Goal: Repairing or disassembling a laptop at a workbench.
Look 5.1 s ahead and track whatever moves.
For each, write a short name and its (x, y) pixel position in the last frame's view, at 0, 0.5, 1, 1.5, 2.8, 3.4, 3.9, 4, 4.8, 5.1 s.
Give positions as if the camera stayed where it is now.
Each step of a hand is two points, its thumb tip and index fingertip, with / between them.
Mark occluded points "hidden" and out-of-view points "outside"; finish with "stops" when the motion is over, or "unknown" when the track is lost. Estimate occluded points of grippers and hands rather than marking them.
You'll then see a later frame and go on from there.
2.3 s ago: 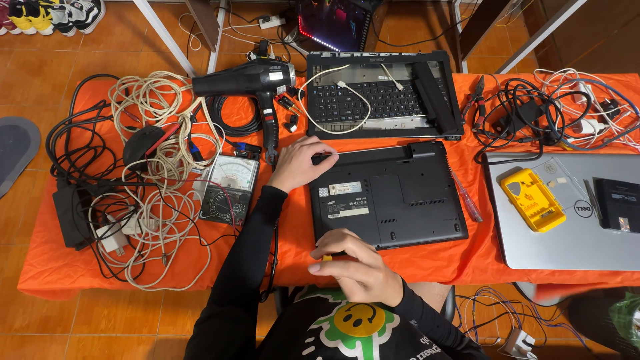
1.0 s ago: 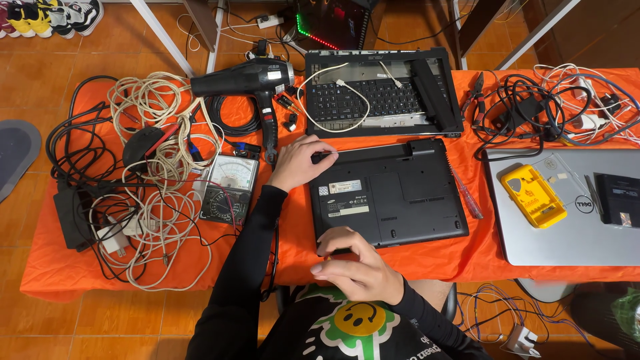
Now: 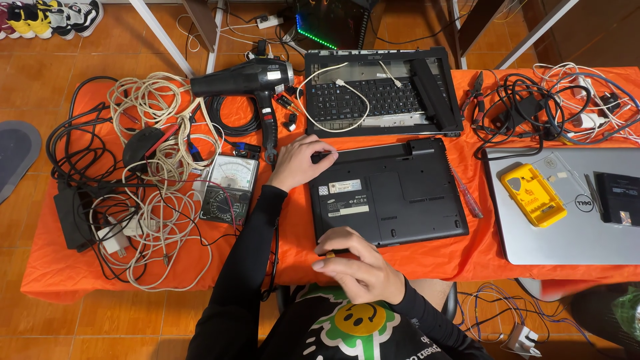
right hand: (331, 263)/(318, 264) (326, 269)/(316, 266) (329, 267)/(316, 266) (329, 265)/(318, 267) (325, 267)/(315, 266) (316, 278)/(314, 271) (320, 274)/(316, 264) (316, 278)/(315, 269) (327, 267)/(319, 265) (318, 274)/(316, 268)

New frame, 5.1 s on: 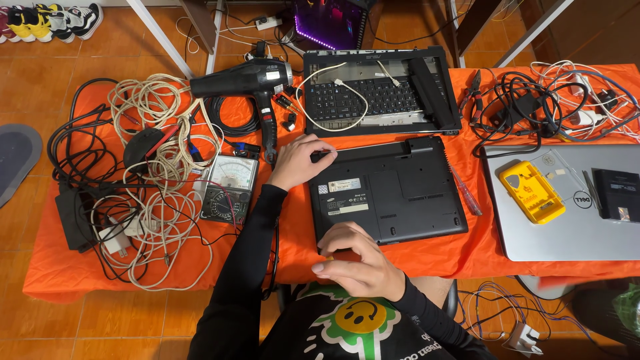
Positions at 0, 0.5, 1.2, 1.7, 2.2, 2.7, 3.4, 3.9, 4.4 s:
black Samsung laptop: (386, 192) (386, 192) (387, 193) (387, 193) (386, 194) (386, 194) (383, 198) (371, 198) (370, 197)
yellow and red handled screwdriver: (329, 257) (330, 258) (331, 258) (332, 258) (333, 258) (331, 259) (339, 249) (330, 241) (343, 234)
left hand: (334, 156)/(331, 153) (334, 156)/(331, 154) (334, 156)/(331, 153) (334, 157)/(330, 154) (334, 157)/(330, 154) (333, 157)/(330, 155) (333, 162)/(329, 160) (325, 166)/(320, 164) (324, 166)/(321, 163)
right hand: (318, 273)/(315, 266) (321, 272)/(318, 264) (320, 272)/(319, 267) (320, 273)/(319, 268) (319, 276)/(321, 267) (318, 276)/(318, 268) (334, 266)/(328, 259) (327, 246)/(332, 231) (348, 240)/(354, 222)

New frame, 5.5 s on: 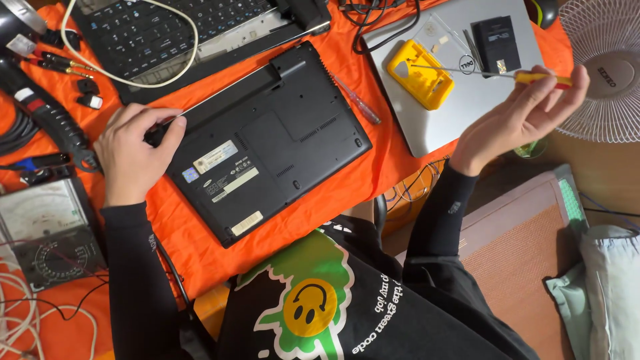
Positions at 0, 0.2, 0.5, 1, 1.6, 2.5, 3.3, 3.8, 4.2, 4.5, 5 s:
yellow and red handled screwdriver: (515, 76) (513, 67) (505, 67) (496, 66) (454, 106) (323, 200) (283, 232) (289, 236) (295, 229) (298, 223) (306, 211)
left hand: (180, 120)/(175, 120) (181, 120)/(176, 119) (181, 121)/(176, 118) (182, 121)/(177, 120) (173, 127)/(172, 124) (177, 129)/(172, 124) (167, 131)/(162, 128) (171, 128)/(166, 124) (169, 128)/(163, 124) stops
right hand: (546, 82)/(580, 73) (546, 76)/(576, 65) (538, 73)/(560, 62) (532, 74)/(556, 63) (484, 106)/(475, 103) (334, 204)/(342, 192) (277, 259)/(271, 253) (295, 242)/(279, 259) (289, 257)/(285, 247) (294, 230)/(295, 238) (298, 232)/(297, 228)

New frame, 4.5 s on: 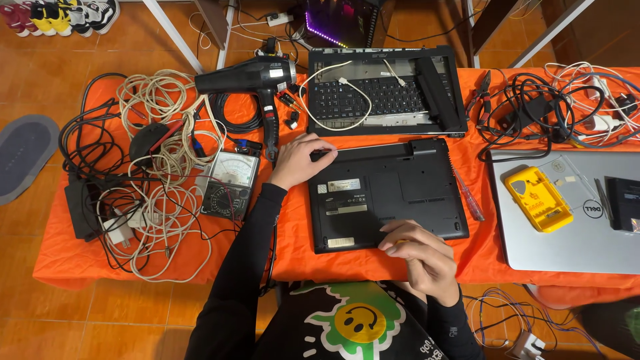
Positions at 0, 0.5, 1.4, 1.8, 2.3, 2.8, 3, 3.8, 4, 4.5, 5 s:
black Samsung laptop: (387, 195) (386, 195) (375, 194) (367, 187) (363, 183) (368, 185) (368, 188) (382, 184) stops
yellow and red handled screwdriver: (398, 242) (408, 238) (377, 228) (372, 220) (374, 212) (370, 221) (368, 234) (374, 234) (376, 227) (384, 225) (383, 225)
left hand: (335, 155)/(331, 153) (334, 155)/(331, 150) (339, 162)/(336, 147) (353, 213)/(360, 164) (357, 221)/(360, 156) (359, 222)/(357, 158) (358, 225)/(356, 160) (362, 219)/(357, 155) (364, 217)/(356, 154) (364, 220)/(352, 151) (364, 222)/(351, 145)
right hand: (392, 247)/(391, 250) (393, 252)/(395, 247) (373, 236)/(369, 227) (371, 224)/(375, 210) (373, 213)/(377, 200) (369, 236)/(365, 230) (357, 254)/(356, 247) (365, 254)/(363, 245) (371, 243)/(364, 237) (375, 239)/(376, 231) (374, 240)/(377, 231)

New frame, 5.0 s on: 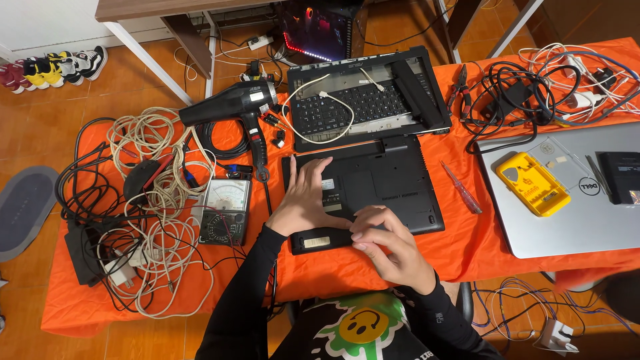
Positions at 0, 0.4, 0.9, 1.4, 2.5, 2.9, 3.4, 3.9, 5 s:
yellow and red handled screwdriver: (361, 231) (358, 229) (362, 239) (368, 250) (367, 236) (369, 236) (375, 233) (371, 236) (371, 238)
right hand: (355, 246)/(355, 237) (357, 245)/(353, 232) (367, 249)/(363, 239) (378, 265)/(362, 256) (371, 244)/(368, 231) (370, 249)/(367, 238) (371, 246)/(369, 238) (366, 251)/(368, 241) (366, 254)/(369, 243)

